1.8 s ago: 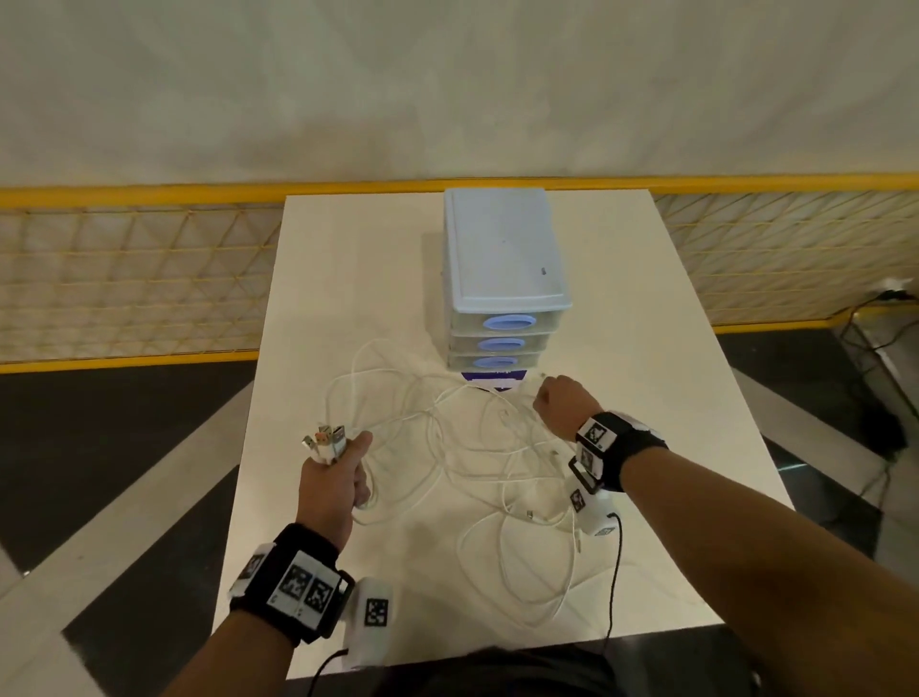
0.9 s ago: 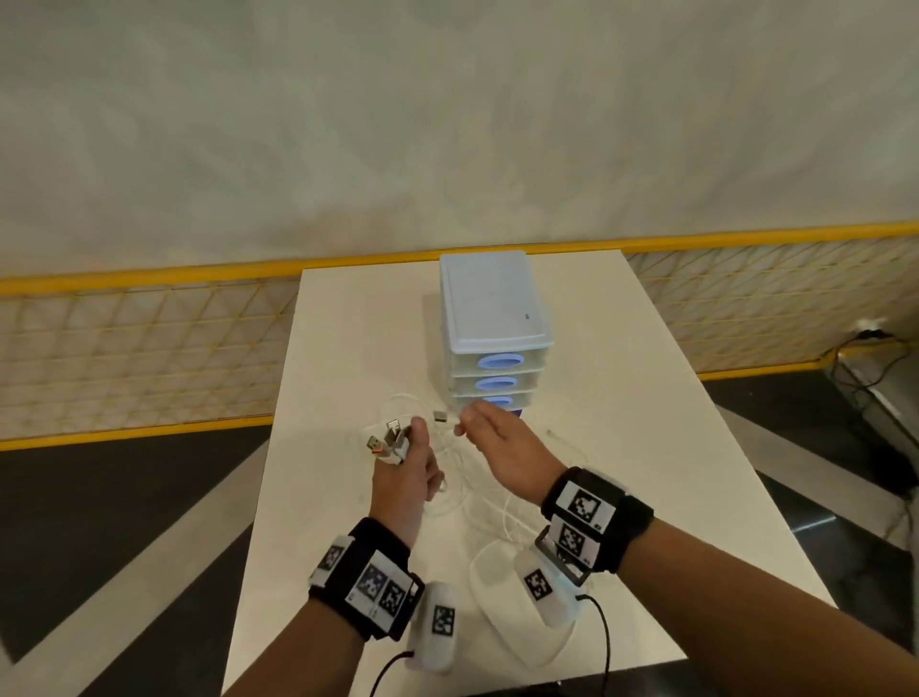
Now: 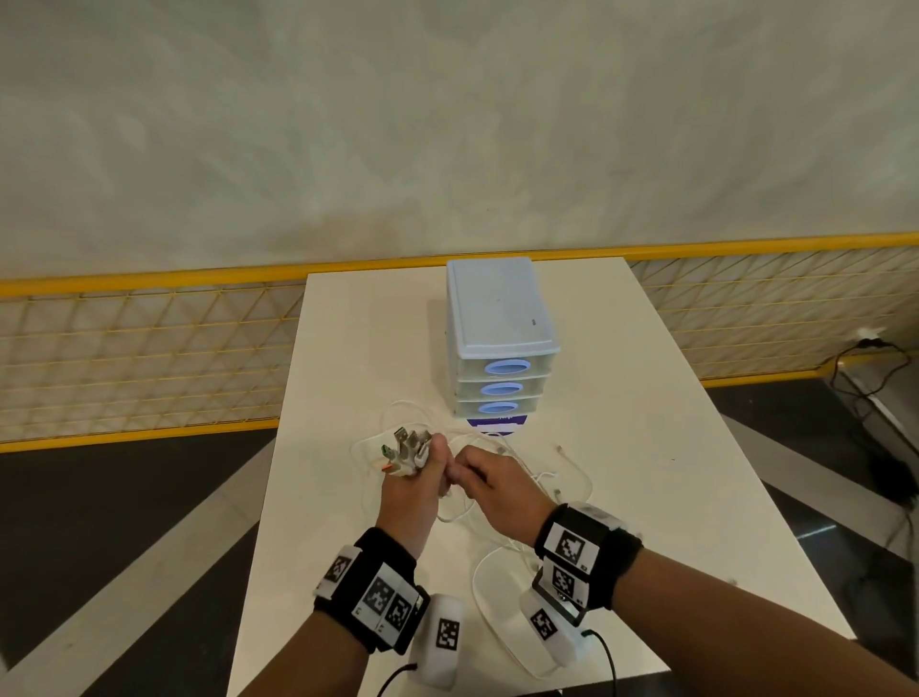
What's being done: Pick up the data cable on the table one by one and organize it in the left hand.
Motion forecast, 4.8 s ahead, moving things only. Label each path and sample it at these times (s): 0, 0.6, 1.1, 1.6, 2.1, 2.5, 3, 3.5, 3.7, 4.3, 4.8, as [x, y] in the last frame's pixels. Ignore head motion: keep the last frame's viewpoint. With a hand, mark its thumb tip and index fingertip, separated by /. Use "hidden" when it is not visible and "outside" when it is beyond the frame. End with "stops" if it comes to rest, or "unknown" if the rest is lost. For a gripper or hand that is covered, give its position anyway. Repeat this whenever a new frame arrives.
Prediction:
bunch of white data cables: [434, 467] [435, 481] [451, 471] [453, 465] [457, 470] [452, 475] [454, 480] [455, 480] [455, 483] [471, 478] [487, 484]
left hand: [437, 435]/[445, 468] [370, 407]/[358, 445] [393, 426]/[380, 442] [409, 419]/[413, 431] [419, 419]/[407, 445] [434, 428]/[428, 440] [371, 423]/[382, 441] [370, 446]/[381, 463] [375, 450]/[386, 467] [411, 428]/[418, 450] [437, 419]/[440, 461]
right hand: [449, 465]/[459, 485] [482, 483]/[499, 504] [518, 415]/[523, 426] [504, 453]/[505, 459] [523, 429]/[526, 440] [491, 462]/[494, 470] [546, 497]/[558, 521] [567, 486]/[567, 478] [564, 477]/[565, 472] [582, 443]/[597, 467] [585, 481]/[599, 503]

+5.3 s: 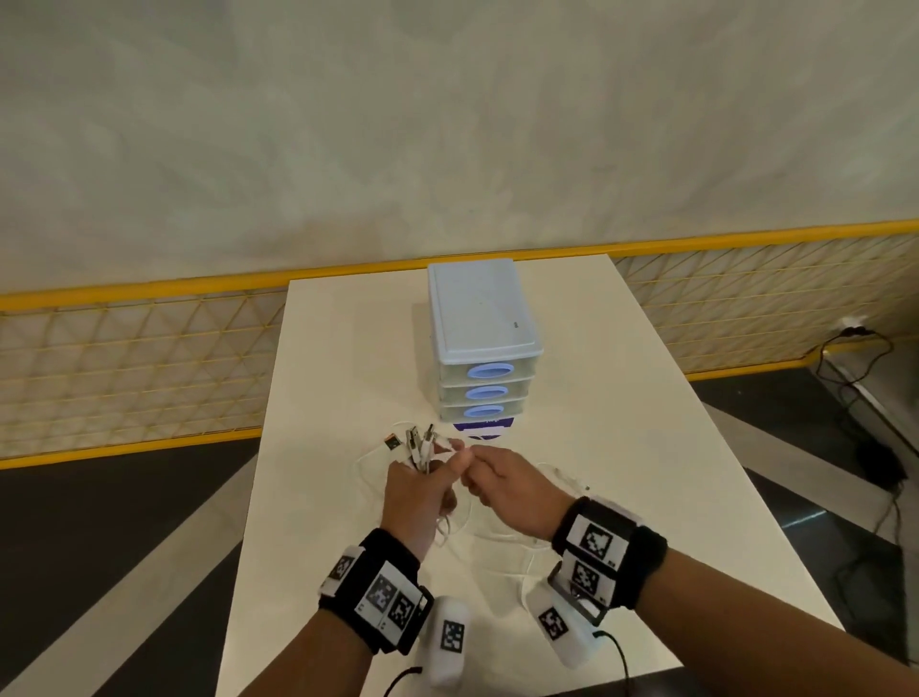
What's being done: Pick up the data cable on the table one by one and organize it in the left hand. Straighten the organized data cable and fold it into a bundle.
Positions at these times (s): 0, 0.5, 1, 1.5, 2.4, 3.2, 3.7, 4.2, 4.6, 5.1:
left hand: [472, 455]/[456, 473] [426, 439]/[438, 471] [345, 425]/[334, 435] [427, 448]/[413, 467] [351, 412]/[346, 421] [398, 424]/[398, 436] [330, 425]/[346, 448] [305, 439]/[309, 467] [316, 444]/[319, 473] [358, 432]/[349, 480]
right hand: [462, 454]/[457, 482] [437, 478]/[444, 501] [515, 475]/[526, 495] [505, 445]/[515, 460] [531, 461]/[538, 473] [507, 464]/[512, 476] [605, 458]/[606, 468] [606, 490]/[603, 474] [617, 507]/[615, 494] [367, 532]/[368, 471]

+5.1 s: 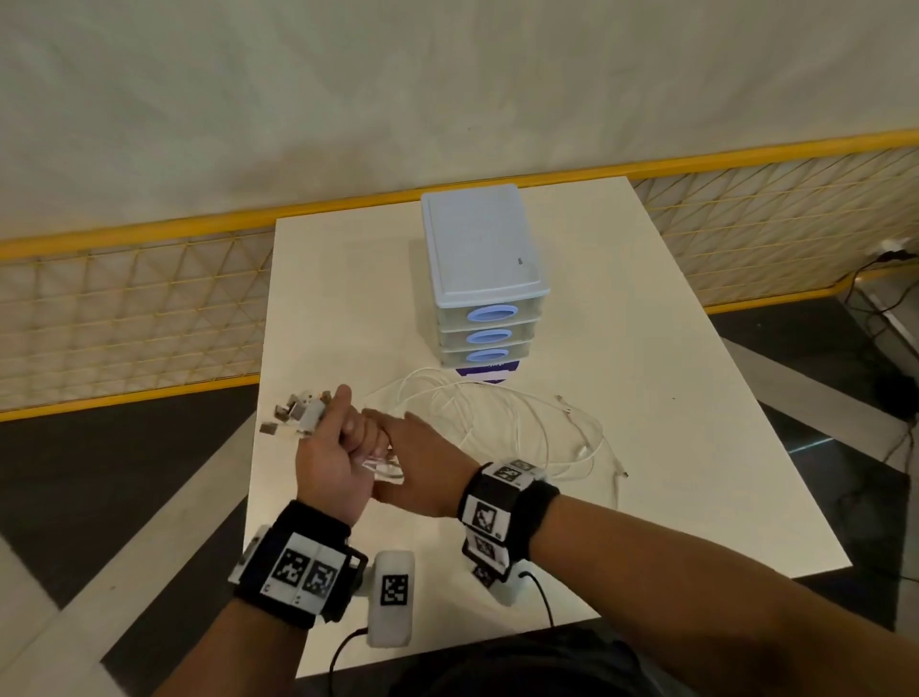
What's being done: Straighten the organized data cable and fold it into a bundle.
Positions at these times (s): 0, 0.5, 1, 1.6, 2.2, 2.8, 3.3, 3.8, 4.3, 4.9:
bunch of white data cables: [424, 424] [397, 457] [368, 442] [404, 464] [463, 474] [461, 467] [460, 448] [468, 452] [451, 447] [444, 456]
left hand: [347, 386]/[338, 438] [288, 403]/[272, 452] [163, 409]/[147, 451] [223, 399]/[206, 439] [462, 506]/[470, 469] [449, 478]/[442, 489] [383, 468]/[384, 472] [443, 463]/[436, 472] [442, 451]/[439, 451] [311, 413]/[291, 441]
right hand: [364, 486]/[363, 424] [408, 460]/[431, 464] [468, 434]/[485, 433] [473, 473]/[479, 456] [462, 472]/[470, 477] [484, 467]/[491, 459] [589, 424]/[592, 420] [524, 477]/[474, 392] [465, 448]/[470, 442] [553, 468]/[542, 384]

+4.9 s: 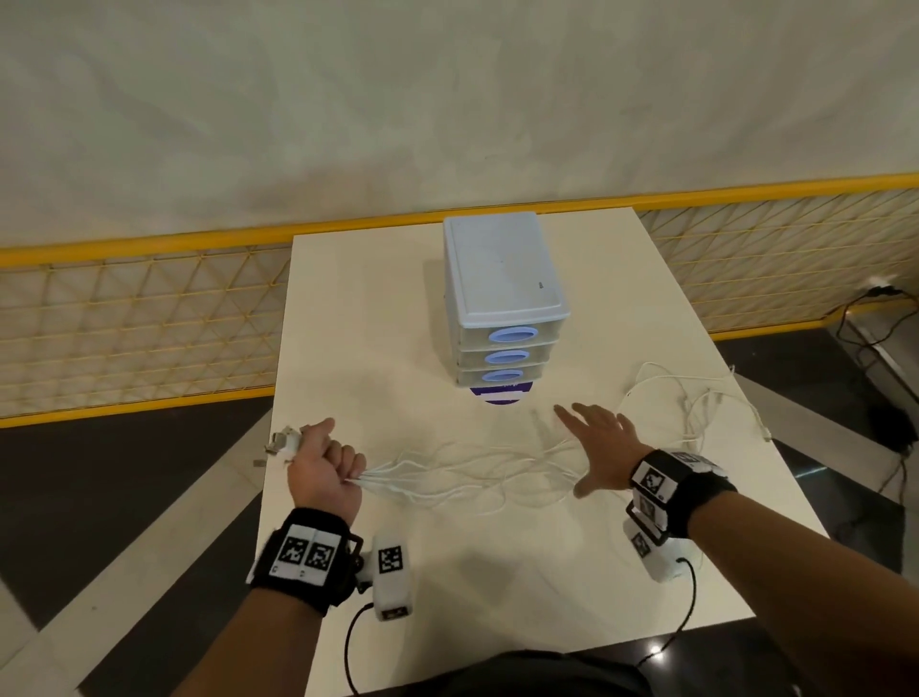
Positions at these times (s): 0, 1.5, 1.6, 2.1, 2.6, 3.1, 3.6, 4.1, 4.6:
bunch of white data cables: [467, 474] [446, 464] [448, 464] [444, 469] [444, 471] [446, 476] [450, 475] [453, 469] [455, 462]
left hand: [336, 427]/[317, 455] [449, 444]/[455, 438] [443, 445]/[451, 449] [454, 445]/[455, 457] [450, 457]/[444, 469] [468, 462]/[465, 455] [477, 467]/[462, 475] [464, 462]/[454, 470] [466, 457]/[462, 458]
right hand: [571, 489]/[559, 405] [427, 432]/[422, 434] [427, 429]/[423, 433] [438, 430]/[422, 426] [425, 431]/[417, 436] [420, 443]/[399, 445] [422, 438]/[413, 445] [435, 429]/[421, 420] [450, 447]/[445, 444]

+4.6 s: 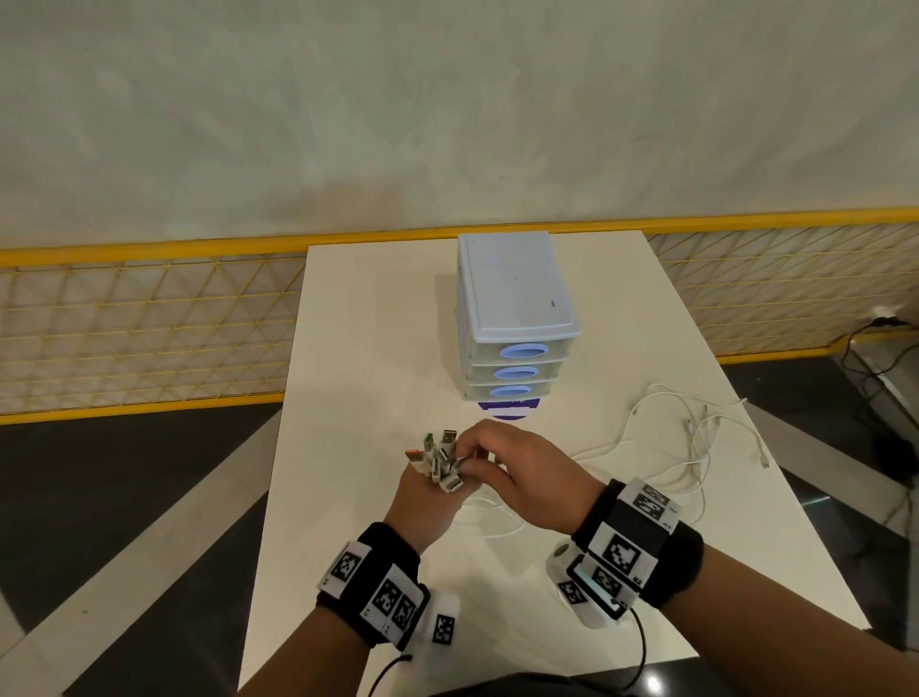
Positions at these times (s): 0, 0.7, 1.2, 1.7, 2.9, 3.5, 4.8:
bunch of white data cables: [467, 474] [467, 475] [466, 465] [459, 462] [454, 471] [458, 474] [454, 460]
right hand: [462, 459]/[457, 456] [451, 475]/[439, 466] [431, 473]/[409, 450] [437, 477]/[443, 389] [559, 479]/[566, 451] [400, 490]/[419, 495] [524, 435]/[525, 442]

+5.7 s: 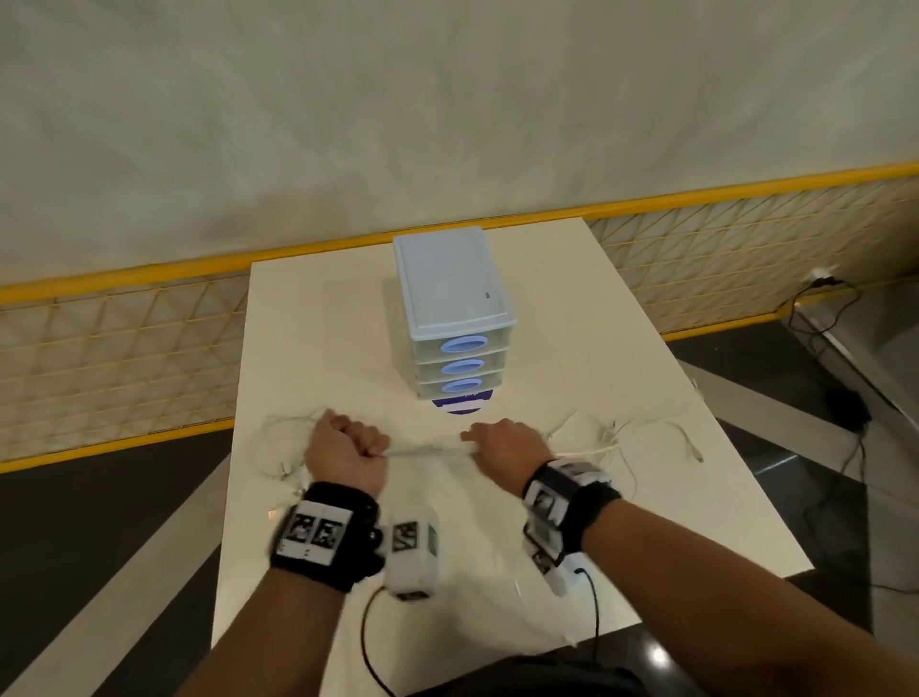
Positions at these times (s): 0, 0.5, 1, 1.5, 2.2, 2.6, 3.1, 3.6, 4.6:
bunch of white data cables: [428, 450] [415, 423] [394, 426] [396, 440] [363, 436] [357, 434] [350, 431] [347, 432] [338, 436]
left hand: [337, 416]/[336, 433] [293, 412]/[346, 413] [442, 431]/[469, 447] [385, 404]/[375, 430] [418, 397]/[433, 416] [404, 401]/[398, 437] [428, 394]/[418, 436] [380, 401]/[377, 418] [393, 409]/[387, 434]
right hand: [471, 443]/[472, 436] [520, 411]/[527, 418] [497, 414]/[501, 413] [512, 442]/[506, 433] [476, 429]/[479, 433] [476, 459]/[482, 464] [478, 463]/[493, 472] [561, 442]/[575, 465] [504, 469]/[498, 383]

